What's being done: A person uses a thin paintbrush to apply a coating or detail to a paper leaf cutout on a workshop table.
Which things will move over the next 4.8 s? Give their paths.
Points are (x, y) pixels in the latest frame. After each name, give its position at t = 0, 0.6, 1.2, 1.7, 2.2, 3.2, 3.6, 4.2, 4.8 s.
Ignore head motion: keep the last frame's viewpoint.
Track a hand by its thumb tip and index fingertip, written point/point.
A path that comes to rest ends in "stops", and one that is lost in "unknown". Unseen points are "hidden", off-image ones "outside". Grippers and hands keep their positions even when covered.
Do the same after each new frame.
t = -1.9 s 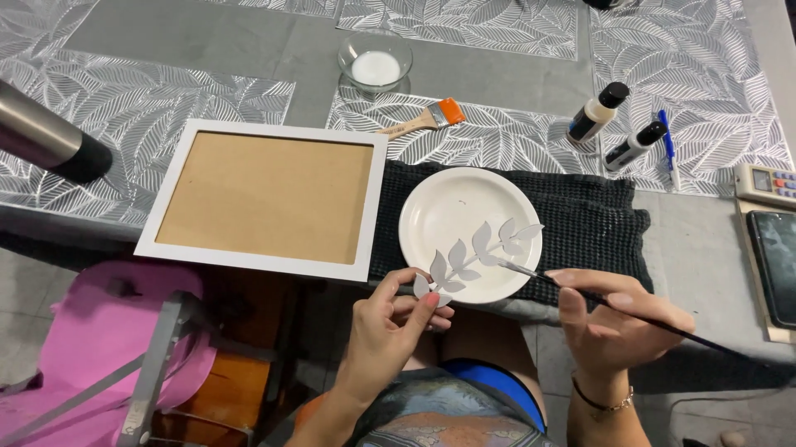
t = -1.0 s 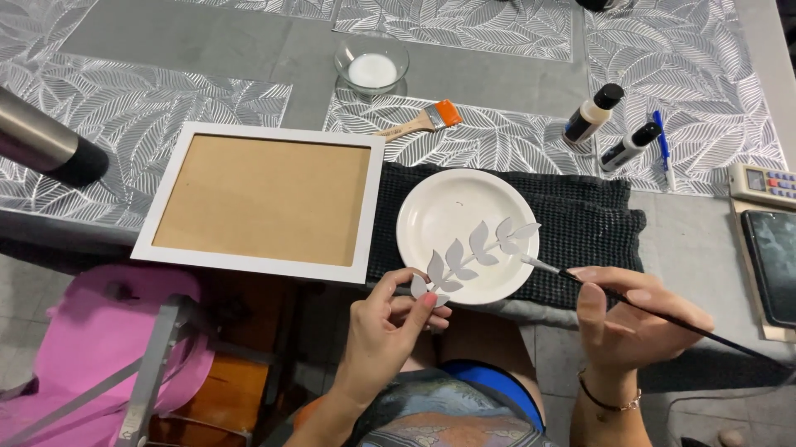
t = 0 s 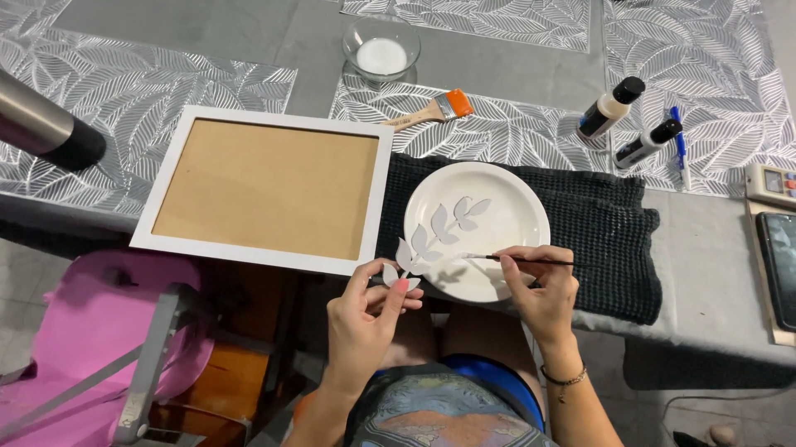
gray paper leaf cutout: (435, 241) (448, 246) (451, 246) (456, 248) (454, 248) (456, 245) (458, 245) (457, 242) (455, 233)
thin black paintbrush: (527, 260) (601, 286) (599, 289) (600, 290) (593, 296) (547, 314) (545, 309) (574, 314) (635, 301)
left hand: (406, 284)/(397, 268) (414, 291)/(406, 273) (416, 292)/(408, 274) (419, 294)/(411, 275) (419, 297)/(409, 276) (434, 298)/(420, 280) (437, 301)/(421, 285) (429, 296)/(418, 279) (412, 275)/(412, 265)
right hand: (506, 261)/(526, 255) (560, 269)/(609, 281) (557, 272)/(605, 283) (556, 271)/(604, 283) (552, 271)/(594, 287) (515, 287)/(542, 308) (511, 285)/(539, 304) (538, 291)/(568, 308) (603, 288)/(646, 301)

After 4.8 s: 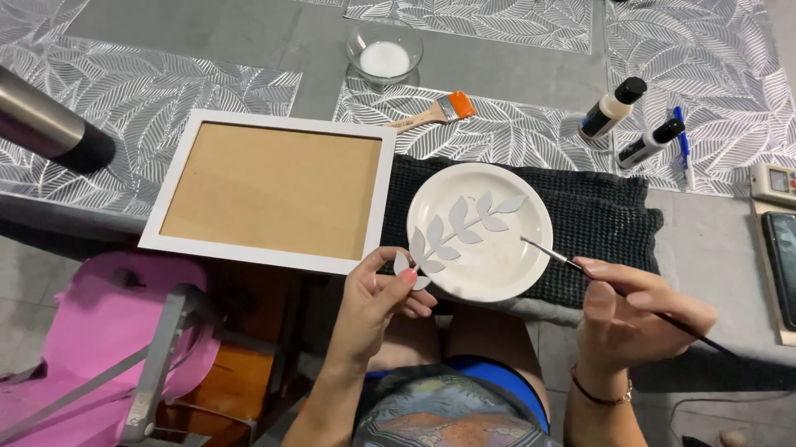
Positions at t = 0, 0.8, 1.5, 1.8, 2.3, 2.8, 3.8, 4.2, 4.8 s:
gray paper leaf cutout: (456, 232) (462, 233) (469, 262) (470, 263) (471, 266) (460, 261) (464, 247) stops
thin black paintbrush: (634, 298) (622, 289) (675, 284) (674, 289) (675, 280) (662, 294) (611, 325) (617, 344) (663, 318)
left hand: (413, 274)/(414, 264) (417, 275)/(421, 261) (425, 285)/(423, 266) (425, 287)/(423, 264) (422, 291)/(422, 267) (414, 285)/(409, 263) (423, 289)/(418, 275) stops
right hand: (602, 285)/(646, 299) (582, 265)/(631, 285) (647, 274)/(683, 279) (630, 277)/(672, 278) (607, 269)/(652, 270) (618, 282)/(669, 285) (574, 306)/(628, 328) (573, 311)/(615, 333) (613, 286)/(668, 309)

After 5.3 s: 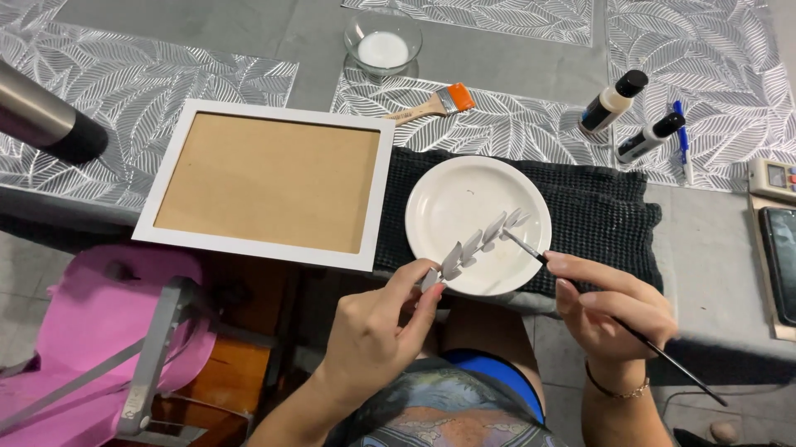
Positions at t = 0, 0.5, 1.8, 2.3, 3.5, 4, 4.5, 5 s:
thin black paintbrush: (609, 314) (594, 308) (634, 291) (670, 252) (659, 201) (612, 186) (621, 194) (634, 179)
left hand: (438, 291)/(432, 264) (441, 292)/(442, 268) (444, 291)/(446, 272) (438, 299)/(438, 282) (411, 285)/(412, 270) (417, 287)/(424, 266) (419, 285)/(424, 261) (421, 288)/(429, 267)
right hand: (567, 284)/(586, 307) (553, 278)/(579, 293) (578, 257)/(618, 273) (625, 237)/(663, 244) (650, 201)/(668, 192) (600, 192)/(620, 175) (597, 207)/(622, 190) (613, 184)/(639, 173)

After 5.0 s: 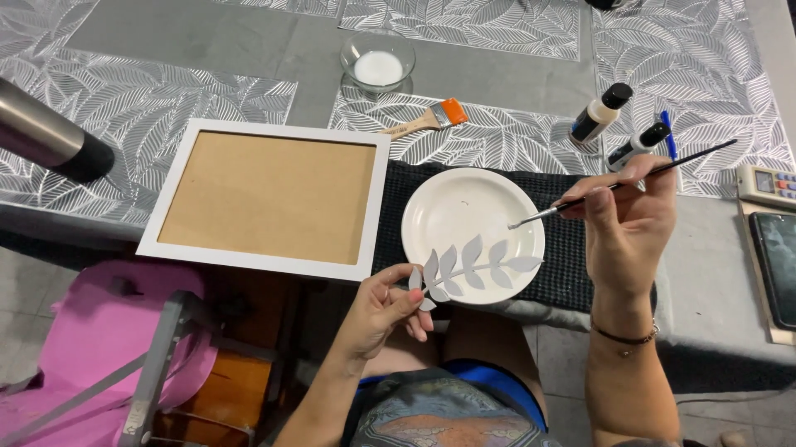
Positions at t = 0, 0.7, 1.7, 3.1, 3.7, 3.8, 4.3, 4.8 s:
gray paper leaf cutout: (471, 269) (470, 270) (459, 266) (446, 262) (424, 252) (423, 252) (435, 262) (439, 264)
thin black paintbrush: (619, 185) (593, 186) (653, 234) (653, 197) (525, 261) (525, 261) (645, 215) (609, 199)
left hand: (419, 296)/(427, 275) (420, 297)/(429, 276) (399, 301)/(398, 284) (389, 298)/(388, 282) (379, 293)/(371, 276) (379, 294)/(371, 276) (384, 299)/(379, 282) (383, 302)/(378, 284)
right hand: (600, 191)/(625, 179) (581, 188)/(598, 176) (602, 243)/(645, 227) (602, 208)/(634, 189) (499, 263)/(494, 256) (502, 260)/(498, 257) (616, 222)/(643, 198) (585, 205)/(610, 186)

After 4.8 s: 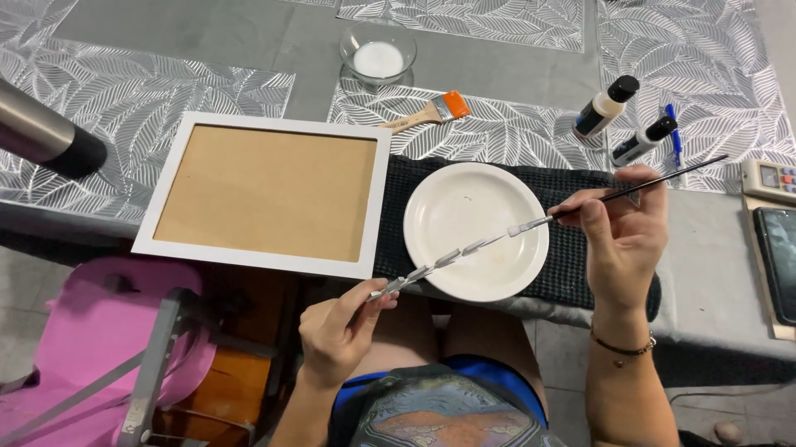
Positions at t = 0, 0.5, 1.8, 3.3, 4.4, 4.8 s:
gray paper leaf cutout: (442, 262) (443, 265) (448, 263) (423, 244) stops
thin black paintbrush: (616, 195) (646, 196) (609, 192) (604, 203) (618, 195) (626, 191)
left hand: (384, 301)/(379, 283) (386, 302)/(380, 283) (388, 301)/(386, 284) (380, 289)/(369, 268) stops
right hand: (591, 201)/(617, 182) (615, 199)/(645, 183) (553, 216)/(576, 184) (550, 212)/(579, 198) (561, 204)/(595, 189) (570, 201)/(605, 187)

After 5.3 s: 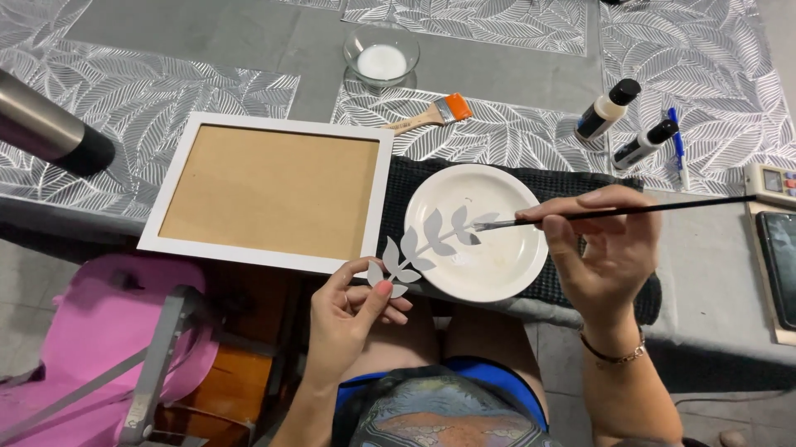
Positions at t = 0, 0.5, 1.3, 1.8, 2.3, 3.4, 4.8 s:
gray paper leaf cutout: (430, 245) (447, 244) (462, 249) (463, 249) (465, 253) (465, 249) (460, 248)
thin black paintbrush: (612, 212) (642, 291) (642, 288) (610, 323) (659, 245) (661, 226) (662, 221)
left hand: (387, 286)/(380, 268) (403, 287)/(409, 271) (415, 294)/(422, 279) (418, 293)/(427, 278) (420, 297)/(429, 282) (422, 293)/(432, 278) (421, 291)/(418, 274)
right hand: (553, 219)/(584, 205) (591, 274)/(649, 278) (578, 274)/(622, 276) (569, 298)/(605, 314) (634, 240)/(678, 246) (623, 224)/(660, 222) (615, 215)/(656, 213)

